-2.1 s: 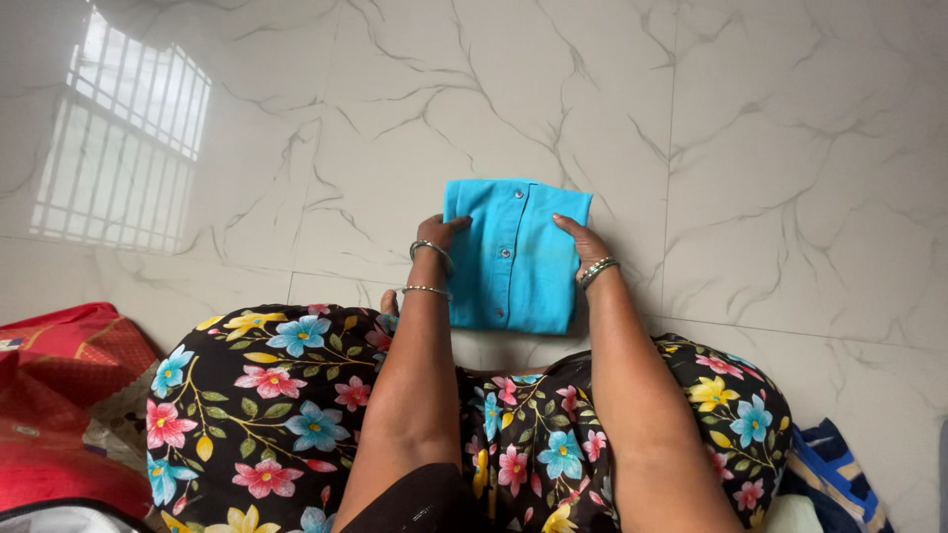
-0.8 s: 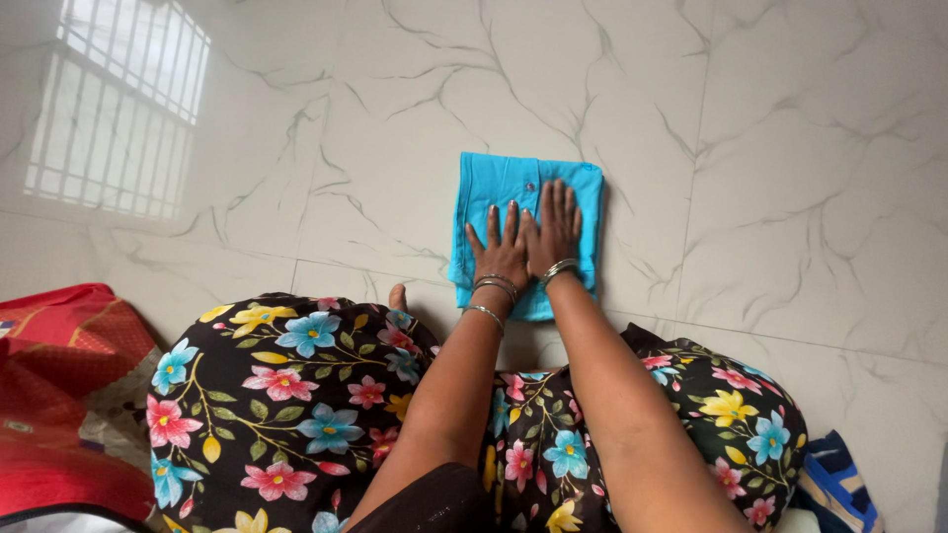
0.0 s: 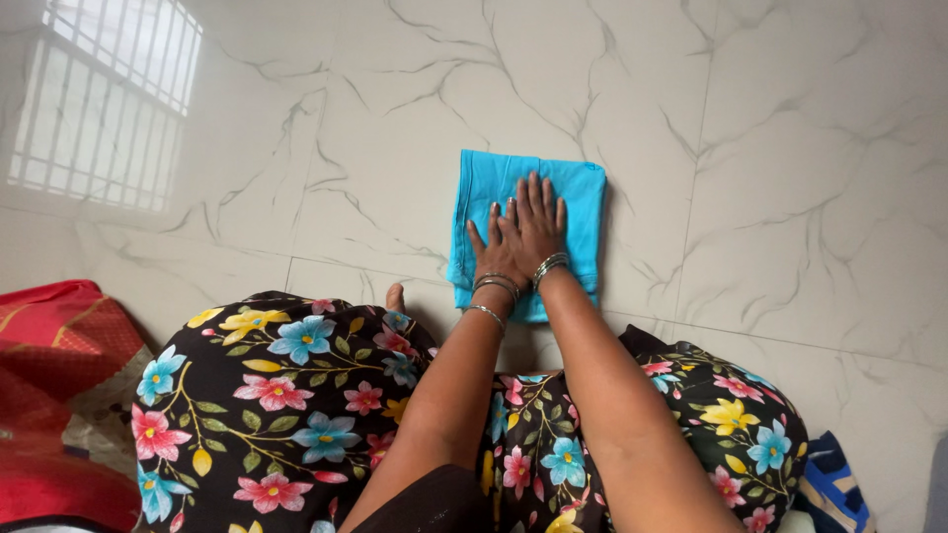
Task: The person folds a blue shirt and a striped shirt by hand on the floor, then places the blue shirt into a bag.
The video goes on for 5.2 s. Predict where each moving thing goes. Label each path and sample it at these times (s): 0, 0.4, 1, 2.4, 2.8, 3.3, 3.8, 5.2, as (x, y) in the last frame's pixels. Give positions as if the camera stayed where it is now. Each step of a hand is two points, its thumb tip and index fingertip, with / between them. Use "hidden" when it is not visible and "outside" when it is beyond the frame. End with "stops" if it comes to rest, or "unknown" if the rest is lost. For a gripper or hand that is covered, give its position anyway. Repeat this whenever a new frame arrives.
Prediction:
turquoise blue button-up shirt: (529, 234) (529, 234) (529, 234) (529, 234) (529, 234) (538, 223) (456, 372) outside
left hand: (543, 251)/(523, 204) (546, 253)/(525, 206) (529, 240)/(521, 204) (562, 203)/(539, 159) (553, 193)/(545, 152) (496, 222)/(463, 190) (435, 351)/(415, 349) (95, 449)/(62, 447)
right hand: (510, 210)/(536, 172) (528, 178)/(565, 148) (568, 204)/(609, 184) (530, 206)/(554, 177) (530, 209)/(559, 180) (576, 215)/(614, 201) (472, 357)/(471, 336) (107, 422)/(50, 386)

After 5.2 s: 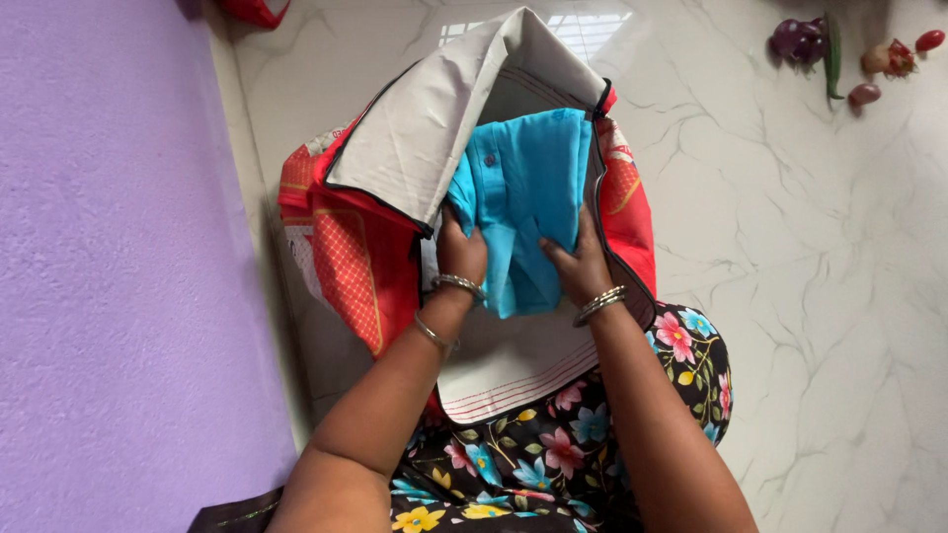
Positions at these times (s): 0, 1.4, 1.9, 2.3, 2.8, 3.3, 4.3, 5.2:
turquoise blue button-up shirt: (521, 204) (476, 253) (836, 471) stops
left hand: (475, 226)/(459, 198) (485, 269)/(472, 239) (643, 475)/(658, 454) outside outside outside outside outside
right hand: (545, 248)/(563, 206) (517, 280)/(523, 276) (708, 523)/(740, 502) outside outside outside outside outside

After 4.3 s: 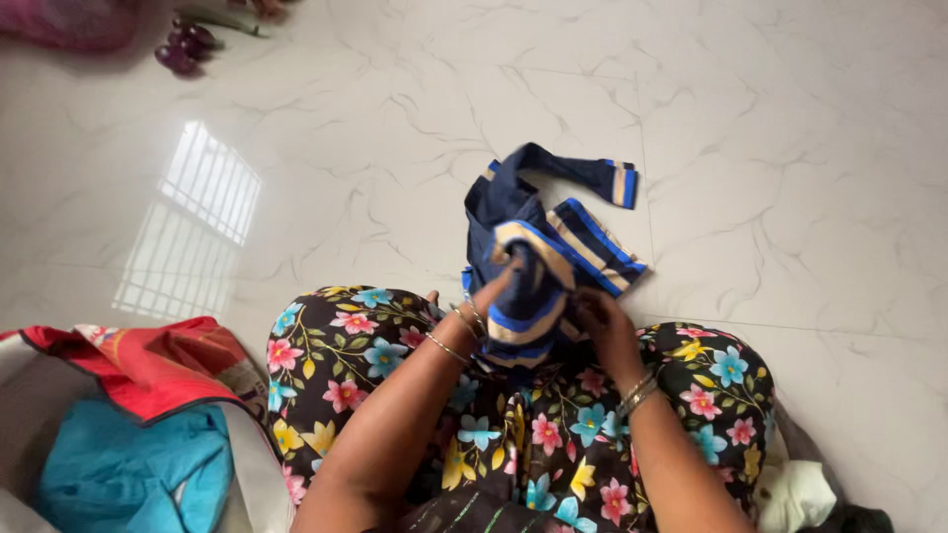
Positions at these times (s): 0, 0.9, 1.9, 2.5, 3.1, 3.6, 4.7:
navy, blue and beige striped shirt: (536, 259) (614, 259) (512, 279) (509, 277) (508, 277) (507, 274) (481, 260)
left hand: (521, 267)/(548, 277) (372, 256)/(365, 217) (499, 349)/(492, 331) (504, 343)/(497, 334) (510, 339)/(511, 334) (504, 314)/(499, 307) (485, 255)/(496, 251)
right hand: (581, 311)/(578, 295) (573, 246)/(580, 226) (537, 273)/(544, 274) (525, 277)/(523, 279) (495, 289)/(499, 276) (517, 276)/(521, 260) (574, 230)/(579, 215)

